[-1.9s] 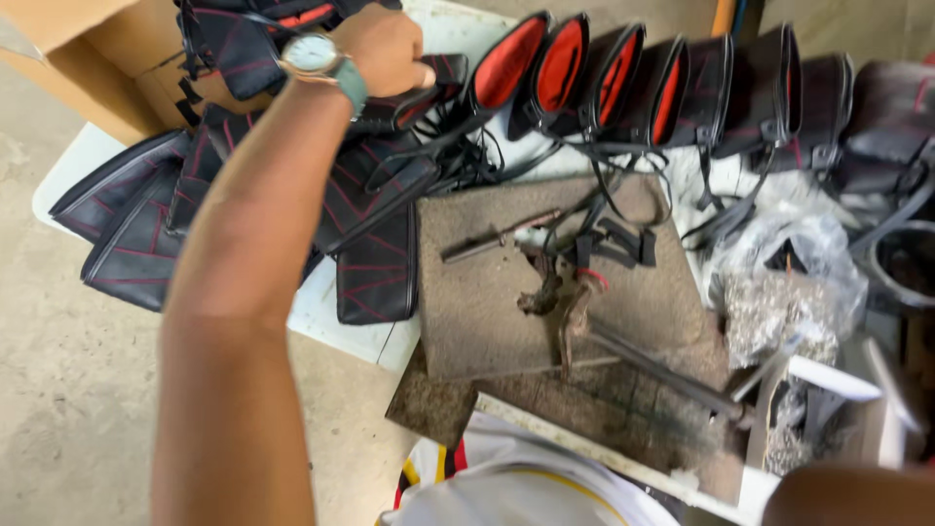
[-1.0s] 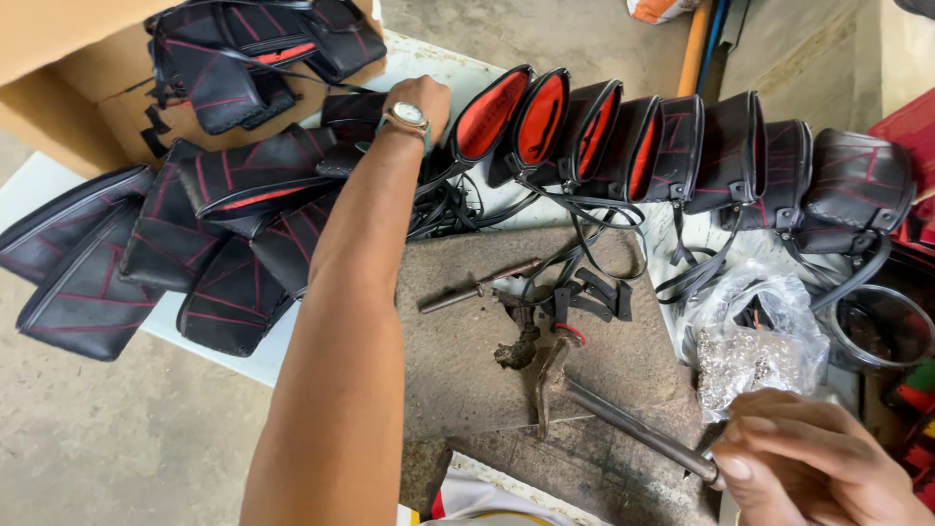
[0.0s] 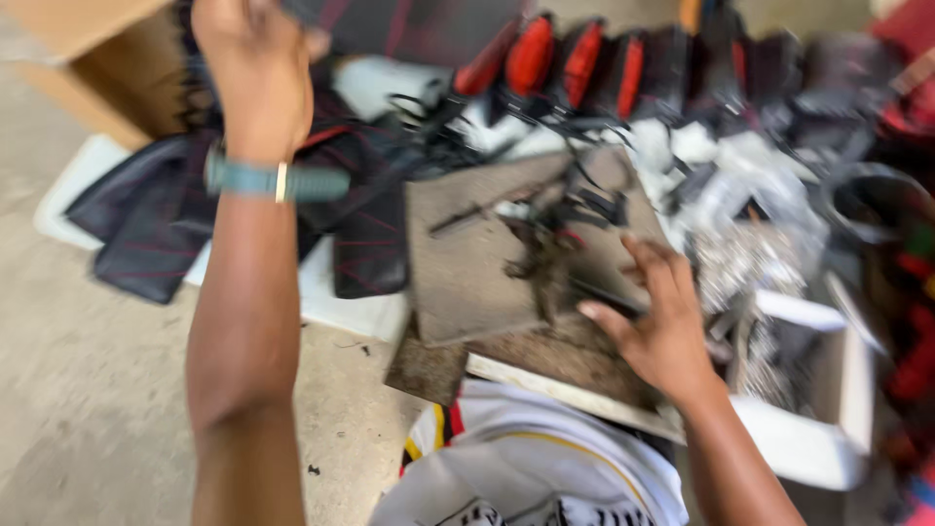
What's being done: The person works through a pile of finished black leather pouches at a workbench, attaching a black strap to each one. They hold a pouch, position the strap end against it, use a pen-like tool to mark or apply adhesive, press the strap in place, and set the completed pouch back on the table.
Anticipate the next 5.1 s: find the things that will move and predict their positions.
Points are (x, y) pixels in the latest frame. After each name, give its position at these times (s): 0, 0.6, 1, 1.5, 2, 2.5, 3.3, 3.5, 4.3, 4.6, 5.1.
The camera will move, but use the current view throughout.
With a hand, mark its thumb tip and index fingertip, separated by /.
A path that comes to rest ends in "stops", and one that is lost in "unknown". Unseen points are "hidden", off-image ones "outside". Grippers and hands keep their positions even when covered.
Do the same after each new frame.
black leather pouch with red stitching: hidden (509, 291) (573, 305) (564, 301) (575, 308) (570, 266) (566, 267) (565, 262) (587, 273) stops
small black leather tab: hidden (818, 356) (818, 356) (818, 356) (818, 356) (818, 356) (804, 350) (825, 356) (602, 300) (599, 301) (593, 307)
right hand: (582, 313)/(622, 244) (825, 346)/(836, 334) (800, 340)/(812, 327) (800, 350)/(800, 338) (775, 328)/(781, 317) (832, 335)/(832, 305) (785, 361)/(792, 337) (793, 359)/(807, 341) (599, 260)/(604, 255) stops

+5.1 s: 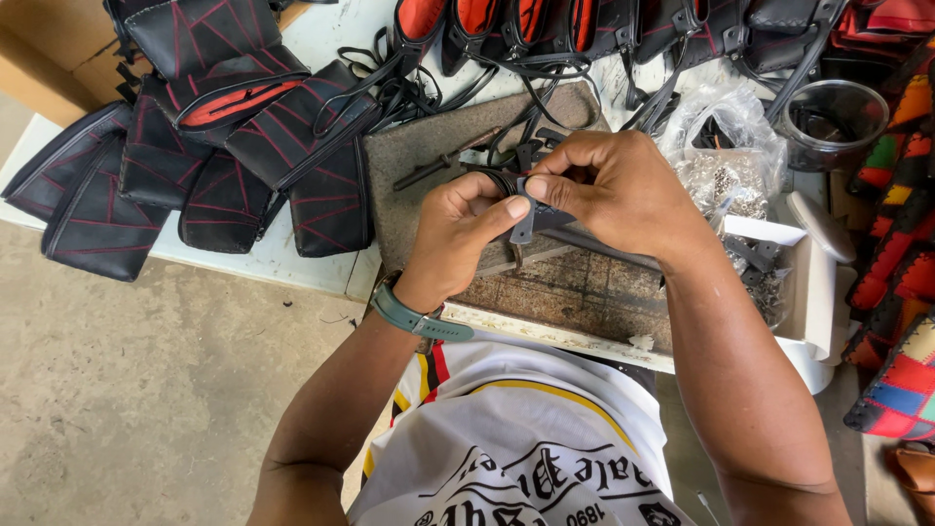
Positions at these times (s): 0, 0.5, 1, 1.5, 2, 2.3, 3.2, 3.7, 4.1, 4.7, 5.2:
black leather pouch with red stitching: (526, 200) (531, 209) (529, 218) (514, 217) (513, 218) (517, 212) (515, 215) (513, 204) (522, 204) (526, 210) (515, 192)
small black leather tab: (523, 216) (513, 216) (516, 228) (501, 231) (500, 240) (500, 228) (503, 234) (500, 228) (503, 225) (527, 232) (551, 231)
clear ballpoint pen: (702, 241) (702, 241) (702, 241) (702, 241) (702, 241) (696, 245) (660, 294) (669, 301) (738, 280) (708, 257) (659, 285)
left hand: (515, 203)/(515, 203) (512, 208)/(507, 211) (499, 215)/(500, 228) (504, 226)/(513, 214) (501, 234)/(510, 218) (504, 222)/(510, 212) (504, 229)/(512, 214) (503, 224)/(510, 210) (506, 224)/(514, 208) (527, 232)/(535, 212) (548, 232)/(534, 240)
right hand: (539, 185)/(542, 178) (539, 248)/(551, 185) (522, 239)/(540, 196) (636, 225)/(640, 195) (781, 254)/(788, 246) (691, 210)/(741, 211) (643, 300)/(662, 283) (621, 307)/(628, 296) (647, 287)/(665, 272) (608, 252)/(630, 237) (577, 241)/(594, 238)

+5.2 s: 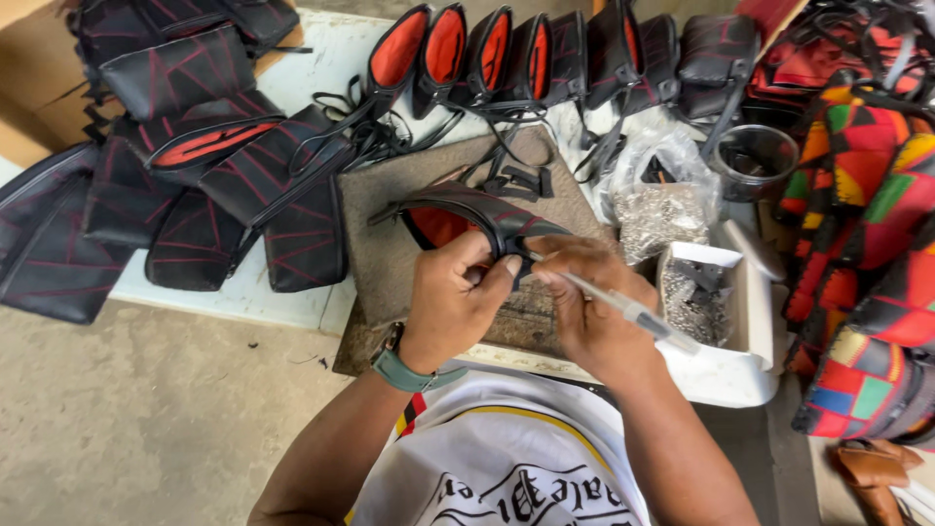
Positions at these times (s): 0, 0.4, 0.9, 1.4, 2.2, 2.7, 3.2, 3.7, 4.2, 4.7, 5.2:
black leather pouch with red stitching: (482, 224) (498, 224) (493, 215) (493, 218) (511, 232) (514, 233) (513, 229) (500, 241) (505, 245) (499, 247) (514, 251)
small black leather tab: (516, 257) (526, 258) (524, 256) (524, 262) (525, 264) (529, 267) (530, 263) (541, 270) (545, 274) (542, 276) (525, 269)
clear ballpoint pen: (614, 302) (626, 324) (624, 336) (637, 328) (614, 347) (615, 346) (613, 348) (649, 320) (643, 329) (649, 330) (780, 252)
left hand: (514, 260)/(502, 267) (525, 263)/(513, 273) (524, 264)/(518, 266) (525, 268)/(516, 275) (528, 246)/(521, 246) (530, 251)/(522, 251) (532, 255)/(529, 254) (537, 275)/(534, 273) (542, 277)/(534, 277) (538, 278)/(531, 278) (527, 277)/(529, 268)
right hand: (540, 266)/(554, 263) (549, 275)/(565, 273) (550, 277)/(569, 275) (554, 283)/(576, 278) (548, 301)/(558, 299) (547, 302)/(557, 299) (554, 306)/(567, 299) (565, 282)/(585, 277) (567, 284)/(586, 281) (562, 287)/(584, 284) (615, 250)/(630, 240)

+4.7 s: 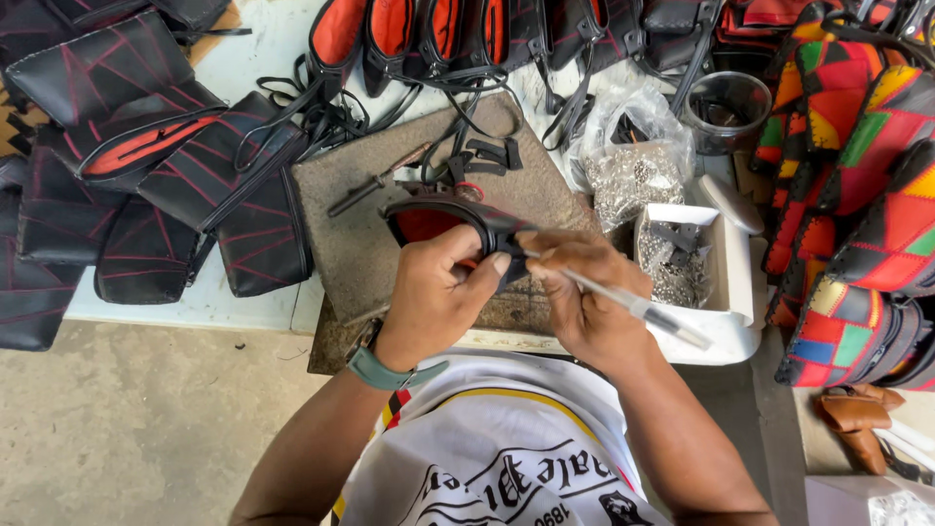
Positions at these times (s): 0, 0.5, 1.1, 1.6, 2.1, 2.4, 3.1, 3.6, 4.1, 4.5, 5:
black leather pouch with red stitching: (460, 226) (478, 229) (453, 233) (448, 215) (453, 240) (456, 406) (421, 399) (408, 410) (393, 427) stops
clear ballpoint pen: (621, 300) (750, 206) (691, 121) (674, 210) (667, 219) stops
thin metal hole punch: (409, 158) (409, 158) (409, 158) (409, 158) (409, 158) (409, 158) (409, 158) (409, 158) (409, 158) (409, 158) (401, 190)
worn gray punching board: (438, 205) (438, 205) (438, 205) (438, 205) (438, 205) (438, 205) (421, 230) (412, 237) (421, 238) (425, 237) (410, 247)
left hand: (505, 255)/(497, 256) (494, 255)/(495, 246) (447, 231)/(428, 258) (418, 202)/(425, 233) (433, 247)/(414, 278) (453, 348)/(463, 369) (369, 378)/(374, 337) (368, 374)/(374, 351) (402, 186)/(365, 157) (396, 171)/(371, 170) (387, 210)/(379, 204)
right hand: (528, 263)/(549, 258) (578, 219)/(593, 206) (646, 195)/(658, 191) (666, 254)/(690, 248) (605, 284)/(625, 227) (510, 482)/(469, 440) (455, 455)/(462, 393) (446, 469)/(452, 405) (442, 483)/(436, 421) (438, 476)/(434, 415) (439, 475)/(445, 428)

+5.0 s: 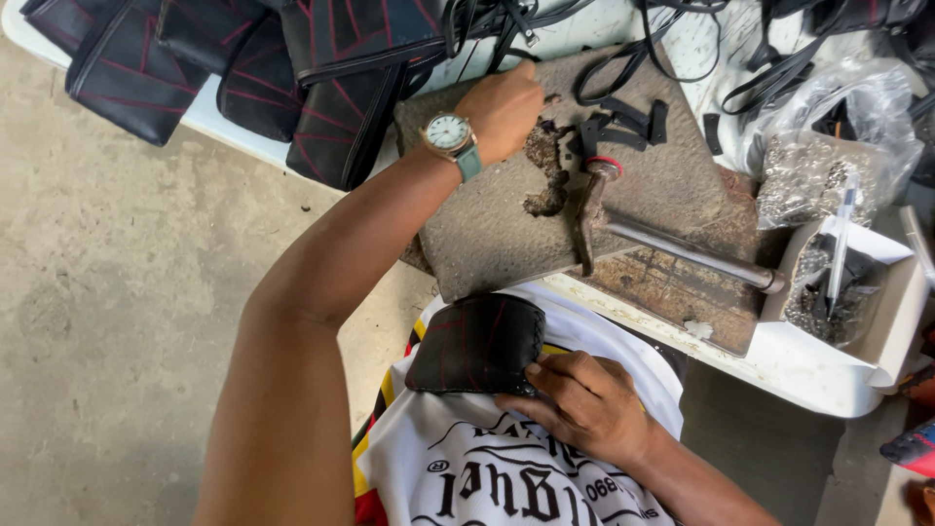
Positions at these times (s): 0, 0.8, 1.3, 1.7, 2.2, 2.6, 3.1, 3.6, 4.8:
black leather pouch with red stitching: (475, 346) (451, 359) (456, 314) (447, 308) (444, 301) (454, 305) (461, 310) stops
thin metal hole punch: (546, 102) (522, 196) (516, 196) (520, 209) (421, 242) (413, 256) (429, 266) (438, 280) (450, 279)
metal-handled hammer: (669, 245) (669, 245) (669, 245) (669, 245) (669, 245) (669, 245) (669, 245) (654, 233) (672, 217)
left hand: (521, 121)/(514, 111) (536, 205)/(528, 197) (535, 205)/(528, 199) (535, 209)/(532, 201) (459, 236)/(449, 227) (455, 262)/(440, 253) (460, 272)/(451, 261) (468, 281)/(461, 272) (465, 284)/(461, 271)
right hand: (507, 410)/(531, 370) (482, 415)/(495, 389) (479, 378)/(482, 334) (460, 362)/(463, 307) (455, 353)/(460, 300) (455, 352)/(461, 300) (493, 343)/(498, 289) (641, 246)/(652, 217) (490, 354)/(498, 308)

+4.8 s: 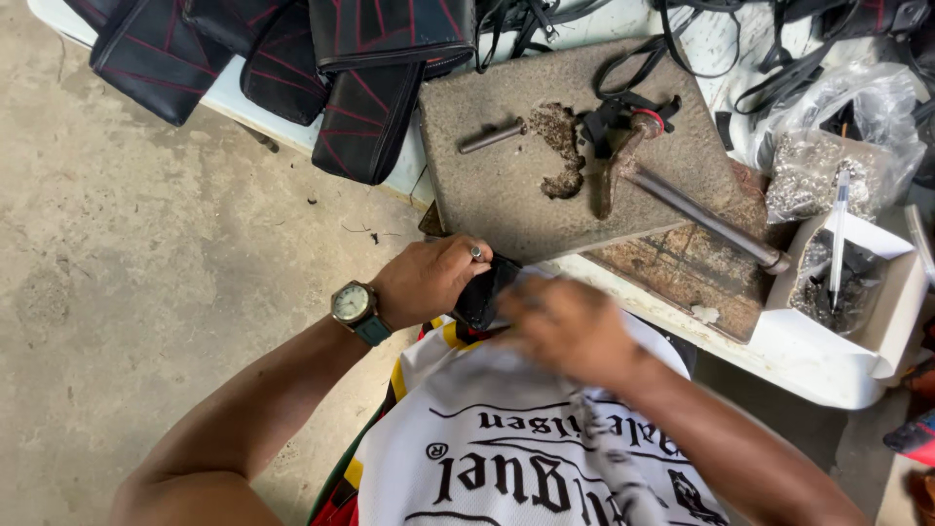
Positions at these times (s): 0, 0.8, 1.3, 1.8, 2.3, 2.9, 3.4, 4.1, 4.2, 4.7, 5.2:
black leather pouch with red stitching: (485, 292) (473, 285) (472, 282) (463, 268) (470, 269) stops
thin metal hole punch: (476, 254) (381, 218) (408, 248) (412, 259) (415, 200) (458, 240) (440, 237) (432, 268) (435, 261) (448, 235) (449, 216)
left hand: (482, 268)/(478, 256) (398, 215)/(399, 225) (426, 245)/(434, 257) (455, 279)/(456, 267) (425, 213)/(426, 211) (466, 258)/(457, 246) (457, 256)/(445, 243) (452, 279)/(449, 268) (454, 269)/(446, 260) (466, 247)/(458, 244) (468, 238)/(459, 230)
right hand: (509, 332)/(519, 287) (502, 332)/(483, 314) (472, 330)/(478, 296) (469, 318)/(479, 269) (490, 311)/(476, 265) (507, 309)/(483, 263) stops

